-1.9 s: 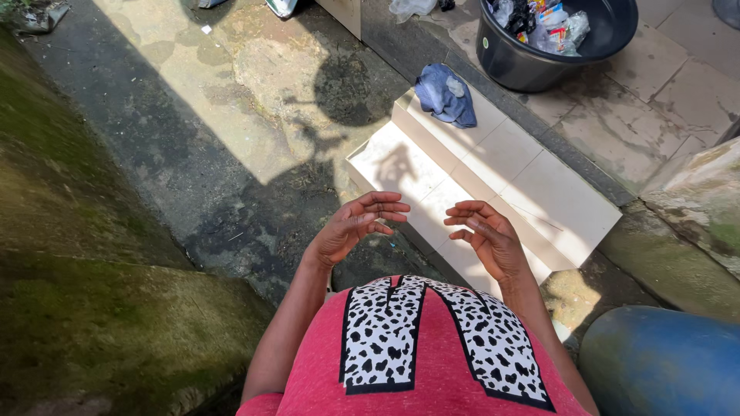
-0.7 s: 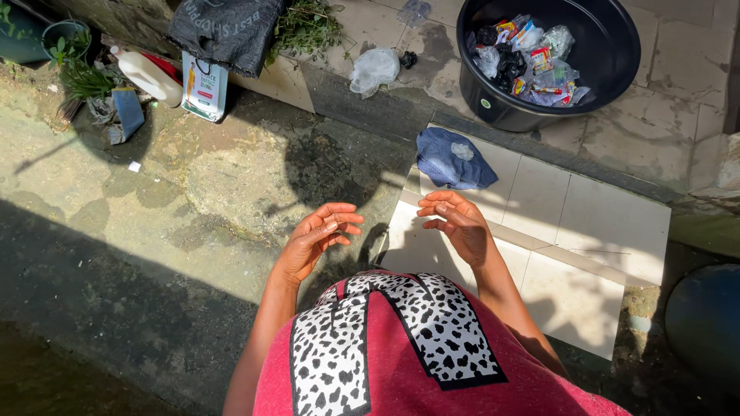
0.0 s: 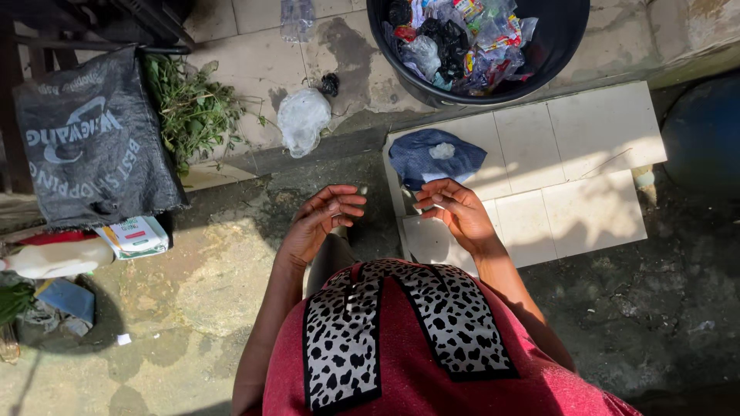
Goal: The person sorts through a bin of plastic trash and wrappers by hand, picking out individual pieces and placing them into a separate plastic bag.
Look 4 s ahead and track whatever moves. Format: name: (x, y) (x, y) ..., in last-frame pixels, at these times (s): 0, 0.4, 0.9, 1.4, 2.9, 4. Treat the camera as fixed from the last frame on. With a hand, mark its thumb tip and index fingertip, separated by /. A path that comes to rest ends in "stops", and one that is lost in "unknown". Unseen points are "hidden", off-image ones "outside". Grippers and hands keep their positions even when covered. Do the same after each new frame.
small crumpled white plastic piece: (422, 54) (422, 54) (422, 54) (414, 55) (379, 50) (468, 37)
left hand: (337, 201)/(352, 189) (332, 134)/(352, 131) (336, 50)/(352, 60) (380, 32)/(385, 45) (378, 51)/(377, 55) (461, 14)/(476, 31)
right hand: (436, 196)/(426, 189) (409, 171)/(402, 162) (446, 112)/(443, 106) (416, 76)/(426, 51) (422, 74)/(420, 65) (464, 53)/(479, 54)

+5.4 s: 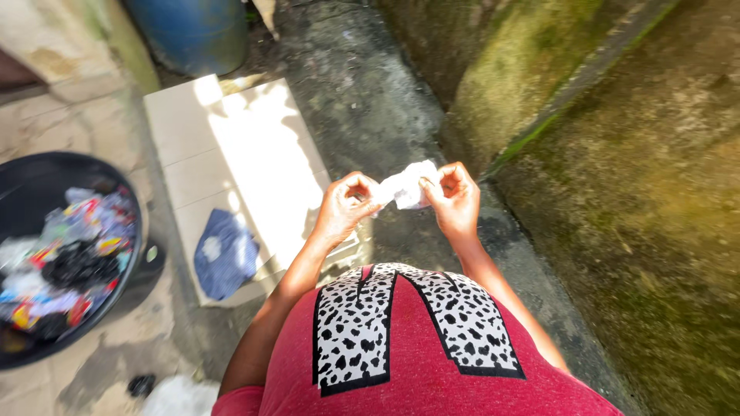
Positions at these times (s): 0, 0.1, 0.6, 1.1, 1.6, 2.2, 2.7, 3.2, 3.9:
small crumpled white plastic piece: (408, 186) (428, 166) (459, 93) outside outside outside outside outside hidden
left hand: (384, 200)/(373, 196) (414, 184)/(410, 179) (459, 107)/(462, 80) outside outside outside outside outside outside
right hand: (423, 181)/(436, 182) (440, 161)/(453, 164) (464, 107)/(466, 99) (415, 8)/outside outside outside outside outside outside

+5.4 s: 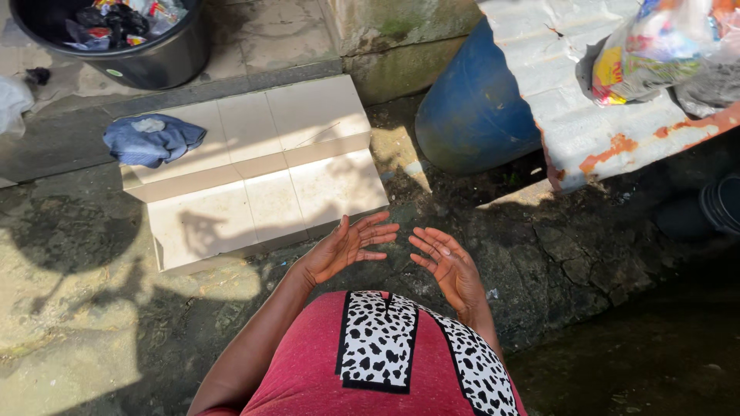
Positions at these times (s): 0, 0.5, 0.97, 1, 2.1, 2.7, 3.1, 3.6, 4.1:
left hand: (345, 214)/(389, 213) outside/(101, 244) outside outside outside outside outside outside outside
right hand: (441, 246)/(428, 229) (197, 259)/(192, 252) (28, 245)/(25, 245) (17, 242)/(14, 242) outside outside outside (86, 22)/(88, 17) (137, 4)/outside

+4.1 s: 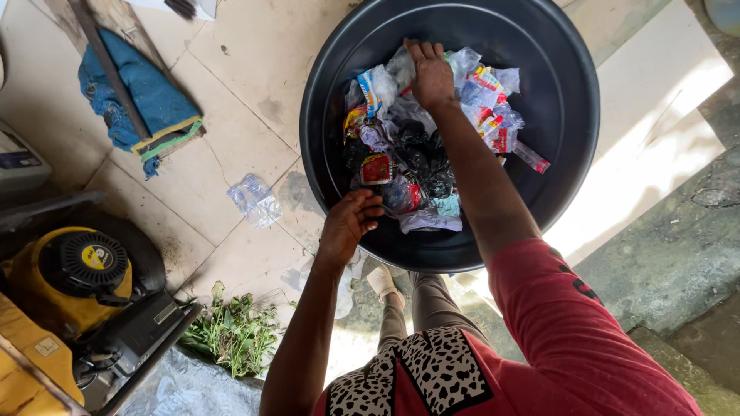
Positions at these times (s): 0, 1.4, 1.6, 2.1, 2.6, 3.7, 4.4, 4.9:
clear plastic wrapper with green print: (402, 66) (539, 324) outside outside outside outside outside outside
left hand: (356, 198)/(368, 194) outside outside outside outside outside outside outside
right hand: (416, 76)/(407, 43) outside/(591, 411) outside outside outside outside outside outside

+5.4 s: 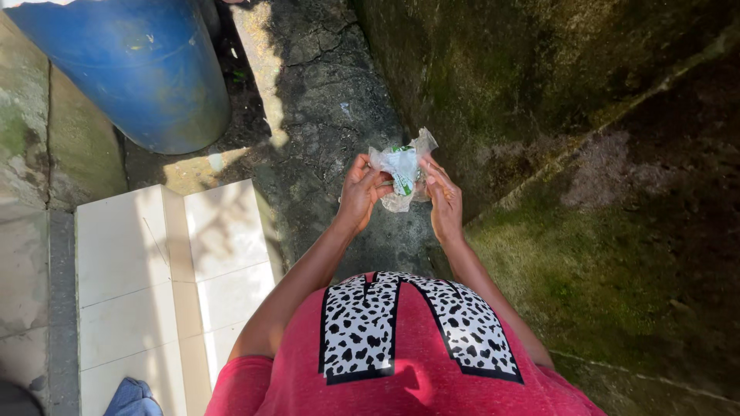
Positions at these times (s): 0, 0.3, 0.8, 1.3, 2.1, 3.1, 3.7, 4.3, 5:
clear plastic wrapper with green print: (401, 171) (410, 123) (402, 25) outside outside outside outside outside hidden
left hand: (379, 164)/(380, 162) (399, 122)/(398, 122) outside outside outside outside outside outside outside
right hand: (428, 177)/(421, 161) (408, 141)/(420, 107) (414, 27)/(418, 7) outside outside outside outside outside outside

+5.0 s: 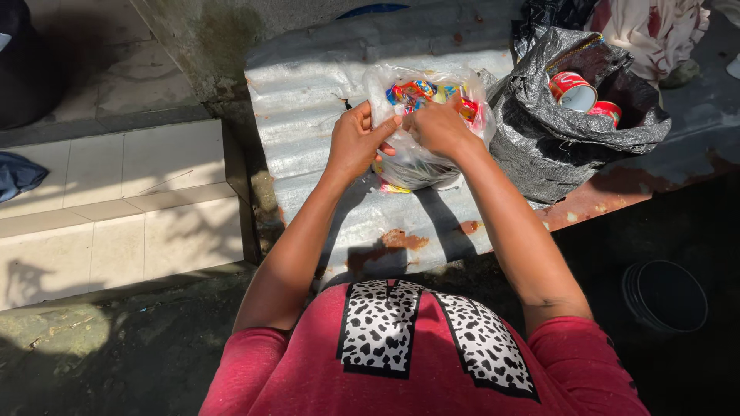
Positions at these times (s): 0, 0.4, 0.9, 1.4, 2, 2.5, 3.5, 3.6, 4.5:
left hand: (399, 117)/(392, 122) (332, 170)/(342, 165) (200, 311)/(271, 260) outside/(24, 385) outside outside outside outside outside
right hand: (423, 135)/(412, 132) (444, 152)/(436, 138) (323, 285)/(311, 272) (127, 368)/(127, 363) outside outside outside outside outside

